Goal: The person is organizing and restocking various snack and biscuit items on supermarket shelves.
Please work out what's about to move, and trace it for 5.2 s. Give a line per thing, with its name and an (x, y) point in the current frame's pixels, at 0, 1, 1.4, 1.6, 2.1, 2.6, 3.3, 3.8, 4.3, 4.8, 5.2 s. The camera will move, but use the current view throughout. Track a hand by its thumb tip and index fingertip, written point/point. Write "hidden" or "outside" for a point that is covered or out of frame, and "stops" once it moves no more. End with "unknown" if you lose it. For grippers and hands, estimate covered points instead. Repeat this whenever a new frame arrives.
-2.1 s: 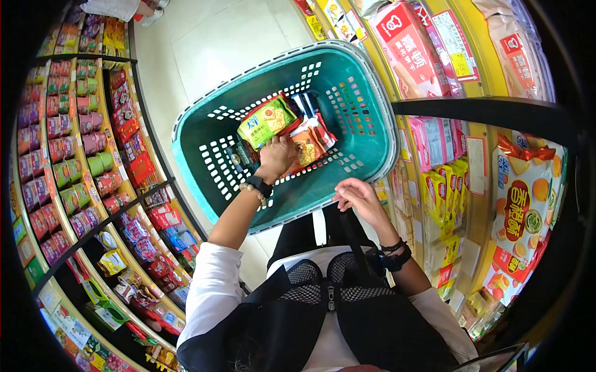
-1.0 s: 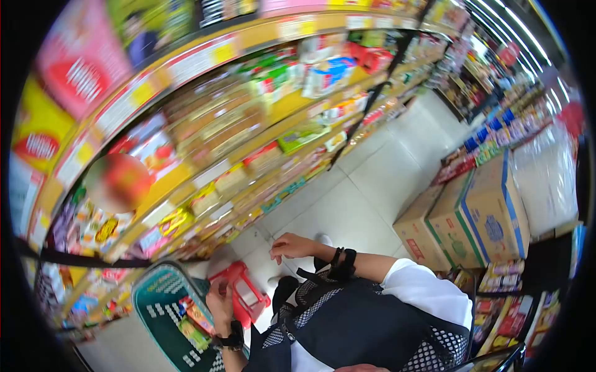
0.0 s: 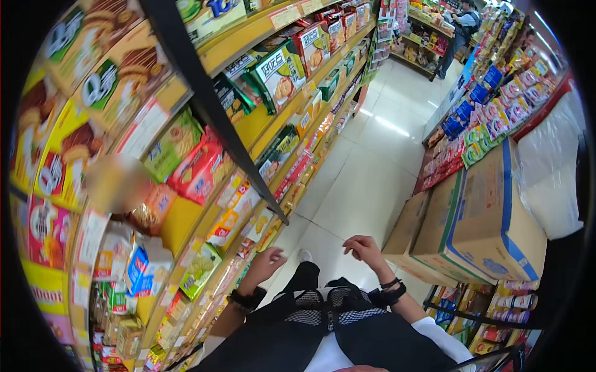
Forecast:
green hazelnut biscuit pack: (278, 76) (282, 72) (281, 75) (282, 75) (352, 75) (354, 85) (353, 86) (353, 88) (361, 83) (367, 77) (371, 82)
red and gold almond biscuit pack: (313, 46) (313, 46) (313, 46) (313, 46) (313, 46) (313, 46) (314, 46) (317, 44) (320, 47) (343, 59) (344, 76)
left hand: (280, 263)/(276, 256) (283, 61)/(266, 52) (286, 66)/(266, 53) (291, 65)/(275, 51) (359, 57)/(343, 59) (307, 24)/(296, 25) (311, 34)/(298, 32) (319, 38)/(304, 25) (321, 39)/(298, 35) (352, 48)/(340, 48) (328, 21)/(316, 17)
right hand: (344, 244)/(339, 248) (364, 116)/(364, 122) (356, 105)/(355, 110) (355, 97)/(354, 102) (369, 73)/(353, 71) (368, 70)/(356, 72) (367, 70)/(356, 75) (367, 74)/(359, 78) (373, 67)/(359, 69) (380, 62)/(364, 61) (384, 66)/(370, 66)

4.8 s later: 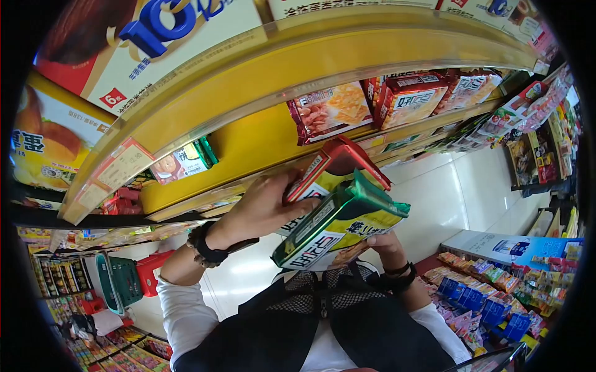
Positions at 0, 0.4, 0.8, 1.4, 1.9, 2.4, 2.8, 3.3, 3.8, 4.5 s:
green hazelnut biscuit pack: (343, 228) (357, 229) (368, 229) (369, 225) (370, 223) (377, 219) (383, 218) (383, 219) (379, 223) (310, 262)
red and gold almond biscuit pack: (331, 177) (329, 189) (340, 190) (340, 187) (341, 184) (348, 181) (356, 182) (354, 183) (349, 187) (284, 232)
red and orange cashew cracker pack: (411, 100) (411, 100) (411, 100) (411, 100) (411, 100) (427, 96) (423, 100) (423, 98) (415, 97) (214, 246)
dark red cracker pack: (331, 112) (338, 111) (335, 112) (338, 116) (336, 114) (319, 100) stops
left hand: (310, 204)/(303, 178) (332, 95)/(319, 68) (354, 111)/(341, 71) (355, 120)/(334, 71) (350, 112)/(332, 70) (426, 106)/(415, 80) (424, 114)/(413, 81) (422, 111)/(412, 78) (420, 100)/(403, 67) (186, 263)/(193, 241)
right hand: (367, 243)/(357, 209) (383, 242)/(374, 213) (392, 244)/(382, 215) (392, 239)/(382, 213) (392, 236)/(381, 211) (397, 230)/(386, 208) (403, 231)/(393, 209) (402, 230)/(391, 209) (400, 234)/(389, 213) (330, 264)/(317, 243)

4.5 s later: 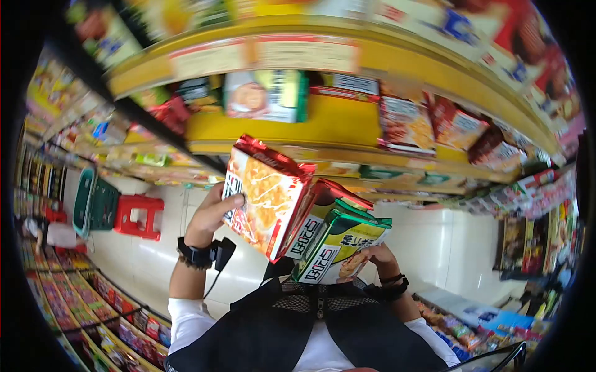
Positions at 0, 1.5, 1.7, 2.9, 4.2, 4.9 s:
green hazelnut biscuit pack: (342, 247) (107, 192) (104, 179) (98, 166) (100, 169) (107, 173)
red and gold almond biscuit pack: (319, 214) (97, 196) (96, 182) (93, 171) (76, 192) (76, 199)
red and orange cashew cracker pack: (266, 196) (79, 246) (72, 216) (106, 183) (94, 181) (94, 181)
left hand: (241, 197)/(250, 181) (75, 251)/(79, 250) (67, 219)/(71, 220) (102, 183)/(104, 189) (71, 198)/(74, 199) (71, 206)/(74, 206)
right hand: (361, 254)/(353, 231) (105, 181)/(108, 184) (102, 169)/(106, 171) (95, 159)/(99, 159) (99, 163)/(101, 167) (106, 168)/(109, 168)

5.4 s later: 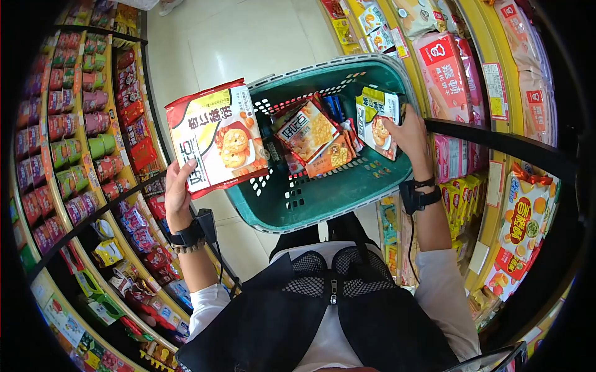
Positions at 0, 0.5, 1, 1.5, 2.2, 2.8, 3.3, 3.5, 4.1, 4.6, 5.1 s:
green hazelnut biscuit pack: (378, 121) (362, 115) (354, 114) (354, 112) hidden hidden hidden hidden hidden hidden hidden
red and gold almond biscuit pack: (217, 138) (222, 142) (222, 146) (221, 147) (223, 149) (398, 275) (427, 342) (414, 346) (383, 359) (379, 370) outside
red and orange cashew cracker pack: (307, 131) (307, 131) (307, 131) (299, 128) (333, 151) (418, 323) (413, 369) (395, 371) outside outside outside
left hand: (191, 160)/(197, 152) (198, 164)/(200, 155) (199, 167)/(201, 156) (197, 169)/(200, 157) (193, 175)/(197, 158) (368, 295)/(374, 271) (415, 350)/(426, 337) (432, 363)/(441, 357) outside outside outside
right hand: (385, 120)/(401, 110) (364, 115)/(373, 105) (355, 120)/(368, 109) (307, 127)/(324, 118) (346, 144)/(343, 134) (420, 308)/(419, 274) (409, 362)/(425, 339) (388, 366)/(402, 348) (356, 371)/(366, 361) outside outside

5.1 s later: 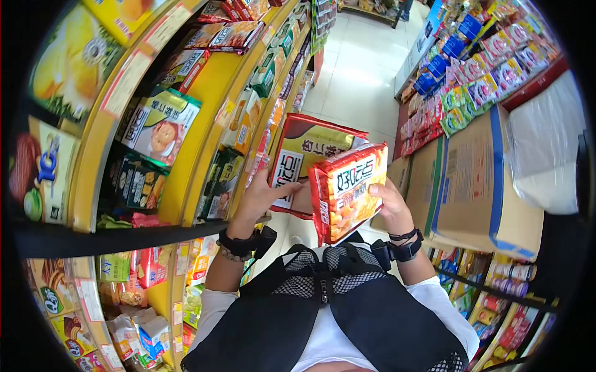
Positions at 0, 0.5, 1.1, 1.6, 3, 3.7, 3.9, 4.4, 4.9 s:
red and gold almond biscuit pack: (307, 160) (302, 122) (281, 86) (300, 55) (279, 42) (315, 41) stops
red and orange cashew cracker pack: (350, 191) (371, 87) (306, 41) (315, 31) (307, 45) outside outside (263, 2) (264, 1)
left hand: (300, 186)/(293, 163) (292, 141)/(283, 133) (288, 89)/(278, 87) (309, 55)/(295, 61) (301, 33)/(282, 36) outside outside outside/(251, 1) (260, 1)/outside
right hand: (370, 193)/(357, 167) (385, 77)/(370, 75) (321, 21)/(313, 23) (320, 14)/(310, 18) (316, 29)/(305, 36) (327, 17)/(317, 32) stops

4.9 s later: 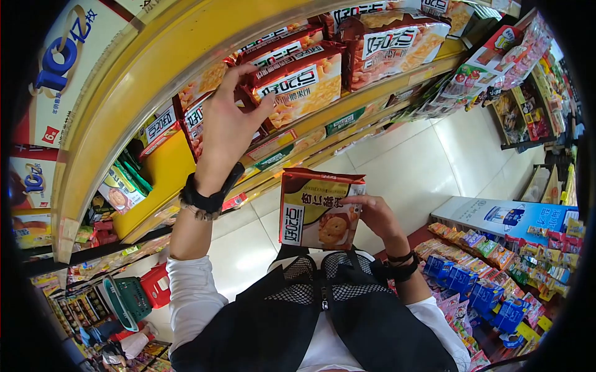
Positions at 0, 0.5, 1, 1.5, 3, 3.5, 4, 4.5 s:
red and gold almond biscuit pack: (321, 209) (318, 210) (266, 233) (187, 276) (173, 241) (172, 237) stops
left hand: (271, 97)/(255, 69) (241, 121)/(213, 98) (257, 272)/(251, 250) (177, 296)/(175, 270) (164, 266)/(162, 239) unknown
right hand: (370, 199)/(344, 201) (373, 201)/(343, 201) (330, 231)/(296, 217) (212, 277)/(198, 245) (197, 248)/(194, 224) (192, 244)/(193, 224) stops

